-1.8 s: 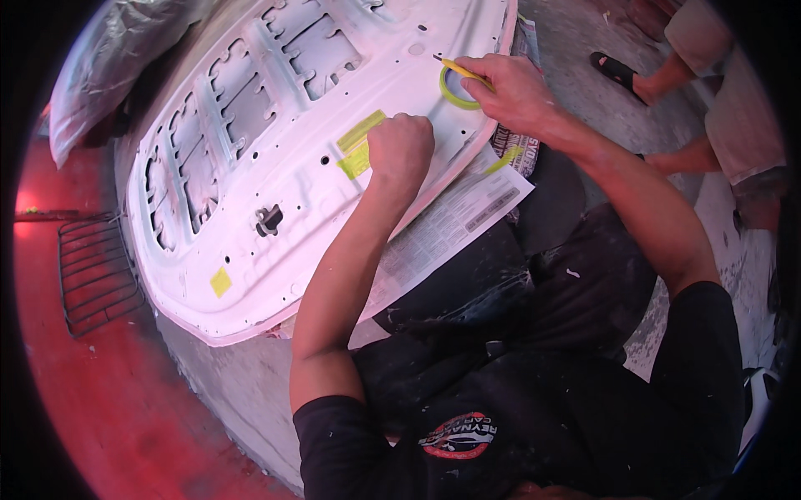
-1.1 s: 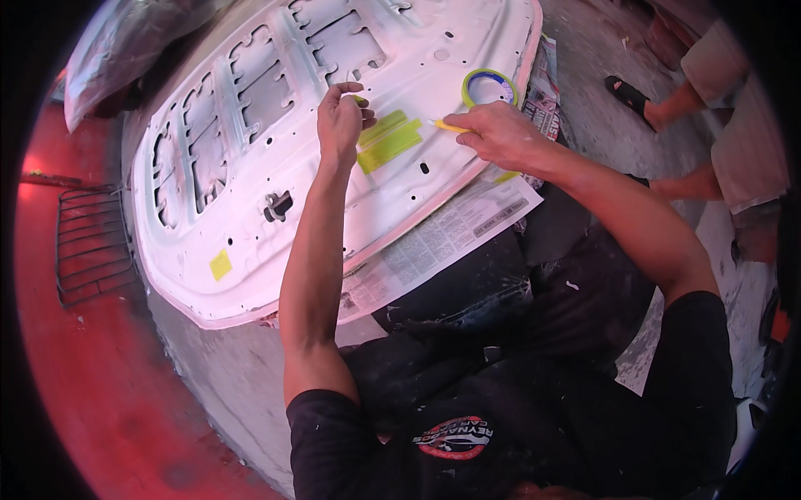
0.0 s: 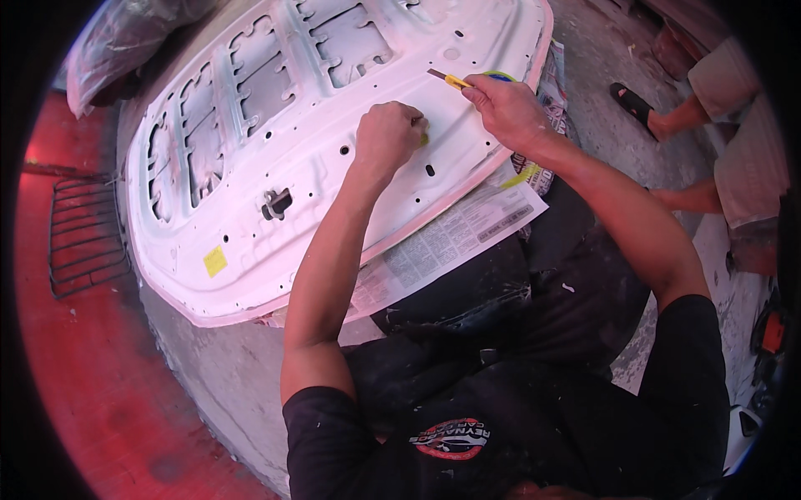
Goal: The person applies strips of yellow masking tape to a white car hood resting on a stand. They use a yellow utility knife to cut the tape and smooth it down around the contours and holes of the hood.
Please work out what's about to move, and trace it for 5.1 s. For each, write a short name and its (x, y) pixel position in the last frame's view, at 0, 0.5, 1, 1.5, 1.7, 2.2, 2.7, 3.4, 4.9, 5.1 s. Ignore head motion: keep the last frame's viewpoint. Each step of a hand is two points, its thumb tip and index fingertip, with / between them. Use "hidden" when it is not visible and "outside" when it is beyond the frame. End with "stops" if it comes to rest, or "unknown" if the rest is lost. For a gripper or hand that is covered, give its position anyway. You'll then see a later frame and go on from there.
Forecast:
yellow utility knife: (458, 82) (472, 65) (470, 76) (474, 72) (471, 72) (480, 63) (475, 65) (483, 62) (416, 127) (412, 161)
left hand: (426, 126)/(418, 124) (428, 128)/(418, 127) (430, 124)/(421, 125) (412, 126)/(412, 128) (420, 131)/(418, 133) (418, 123)/(410, 121) (423, 129)/(416, 131) (427, 127)/(415, 126) (296, 96)/(314, 104) (293, 88)/(316, 104)
right hand: (465, 93)/(465, 83) (481, 77)/(479, 67) (479, 86)/(478, 74) (481, 83)/(481, 72) (479, 82)/(477, 72) (488, 75)/(486, 65) (484, 75)/(482, 65) (489, 72)/(489, 63) (417, 138)/(418, 131) (402, 165)/(413, 147)

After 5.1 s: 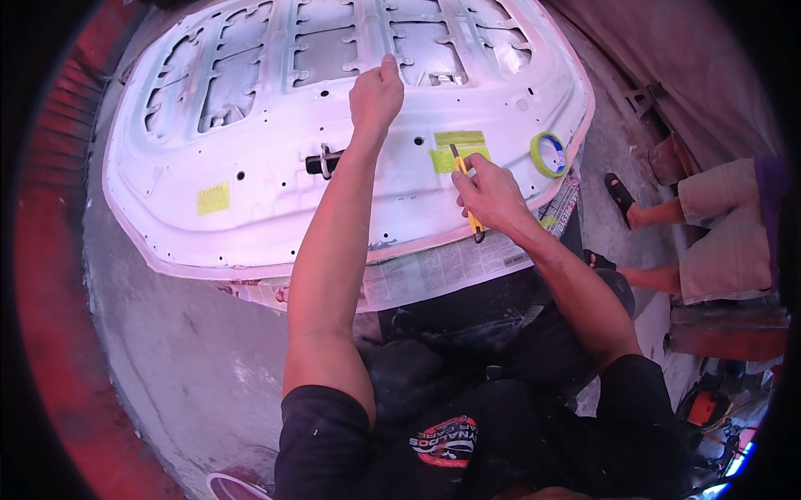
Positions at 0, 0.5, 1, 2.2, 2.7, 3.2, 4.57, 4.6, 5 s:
yellow utility knife: (464, 177) (448, 180) (450, 180) (449, 177) (450, 177) (450, 177) (454, 182) (455, 182) (463, 167)
left hand: (388, 61)/(392, 88) (381, 81)/(386, 86) stops
right hand: (459, 177)/(465, 166) (444, 177)/(448, 160) (445, 180)/(448, 161) (445, 180)/(447, 159) (445, 179)/(445, 160) (443, 178)/(445, 159) (449, 185)/(450, 168) (448, 185)/(449, 168) (458, 173)/(463, 152)

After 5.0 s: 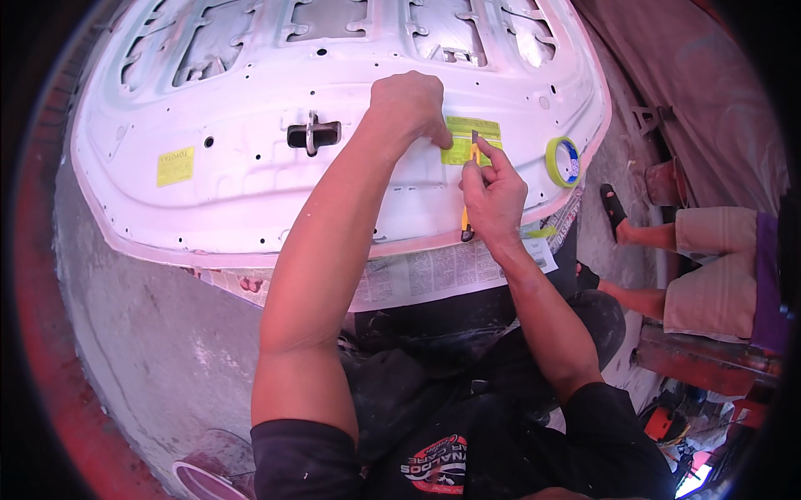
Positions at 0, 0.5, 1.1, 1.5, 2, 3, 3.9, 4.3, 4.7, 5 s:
yellow utility knife: (474, 160) (461, 169) (458, 170) (458, 169) (458, 173) (461, 175) (463, 183) (464, 187) stops
right hand: (468, 167)/(476, 143) (456, 172)/(459, 148) (452, 174)/(455, 149) (450, 174)/(455, 149) (451, 176)/(454, 155) (455, 181)/(457, 161) (457, 188)/(460, 163) (458, 195)/(460, 170) stops

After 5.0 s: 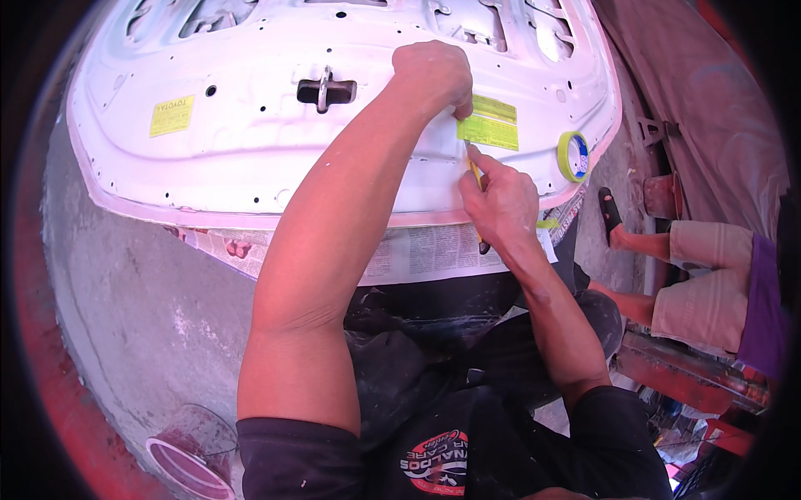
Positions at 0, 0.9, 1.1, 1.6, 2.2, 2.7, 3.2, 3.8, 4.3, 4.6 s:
yellow utility knife: (476, 171) (470, 146) (469, 147) (516, 116) (491, 77) (480, 75) (481, 80) (486, 75) (494, 86) (500, 96)
left hand: (458, 119)/(441, 88) (457, 91)/(429, 78) (458, 88)/(429, 81) (437, 102)/(417, 68) (438, 120)/(415, 67) stops
right hand: (470, 178)/(472, 153) (482, 184)/(471, 151) (483, 187)/(471, 154) (527, 135)/(509, 111) (493, 105)/(467, 99) (488, 102)/(465, 95) (486, 107)/(463, 96) (480, 103)/(467, 95) (483, 109)/(469, 98) (484, 112)/(471, 100)

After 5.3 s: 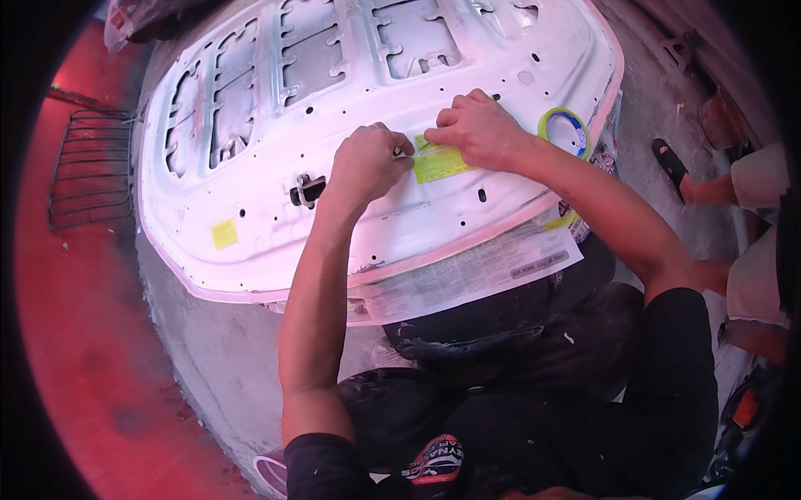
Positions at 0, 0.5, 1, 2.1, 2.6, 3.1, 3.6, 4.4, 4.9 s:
yellow utility knife: (461, 121) (453, 118) (453, 124) (456, 126) (454, 130) (458, 132) (490, 104) (471, 131) (474, 130)
bunch of yellow tape scraps: hidden hidden hidden hidden hidden hidden (366, 131) (357, 106) (351, 91)
left hand: (409, 168)/(406, 155) (403, 172)/(404, 160) (404, 172)/(405, 157) (402, 174)/(406, 156) (398, 164)/(397, 153) (405, 159)/(400, 158) (385, 146)/(378, 142) (397, 152)/(383, 152) (364, 133)/(358, 108)
right hand: (454, 136)/(433, 132) (481, 131)/(457, 116) (478, 136)/(458, 123) (473, 137)/(461, 129) (471, 142)/(460, 133) (474, 145)/(462, 134) (496, 117)/(485, 104) (481, 139)/(470, 132) (486, 142)/(472, 134)

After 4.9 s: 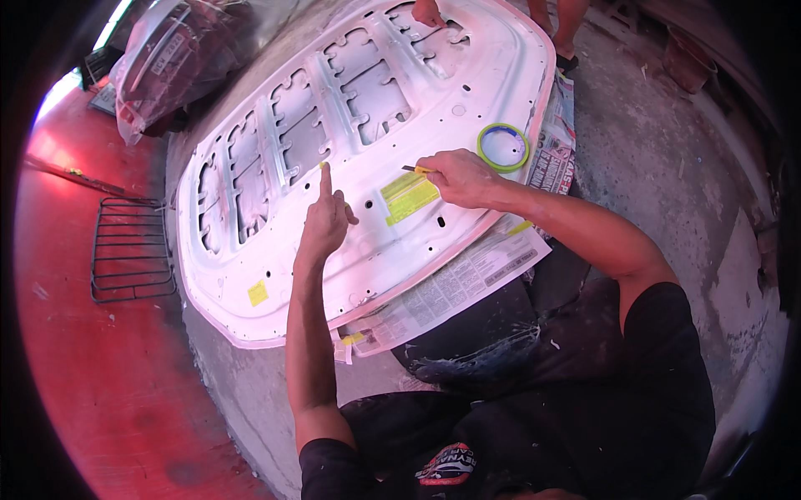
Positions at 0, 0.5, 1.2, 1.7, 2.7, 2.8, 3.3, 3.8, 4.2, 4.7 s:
yellow utility knife: (424, 170) (425, 170) (426, 166) (437, 162) (436, 149) (441, 129) (519, 118) (587, 102) (641, 154) (642, 176)
roll of yellow masking tape: (503, 147) (503, 147) (503, 147) (503, 147) (503, 147) (503, 147) (498, 149) (545, 99) (609, 119) (611, 159)
bunch of yellow tape scraps: (325, 166) hidden hidden hidden (343, 217) (285, 229) (134, 274) (124, 342) (128, 412) (389, 94)
left hand: (342, 196)/(335, 177) (350, 197)/(349, 202) (389, 221)/(387, 218) (400, 213)/(400, 215) (343, 218)/(356, 221) (191, 186)/(211, 200) (100, 263)/(98, 251) (79, 368)/(84, 364) (104, 416)/(106, 416) (370, 153)/(377, 122)
right hand: (435, 177)/(425, 174) (435, 174)/(427, 171) (434, 171)/(423, 163) (442, 169)/(431, 157) (447, 152)/(436, 146) (446, 133)/(439, 127) (508, 143)/(512, 128) (560, 118)/(557, 111) (628, 125)/(625, 128) (619, 168)/(627, 177)

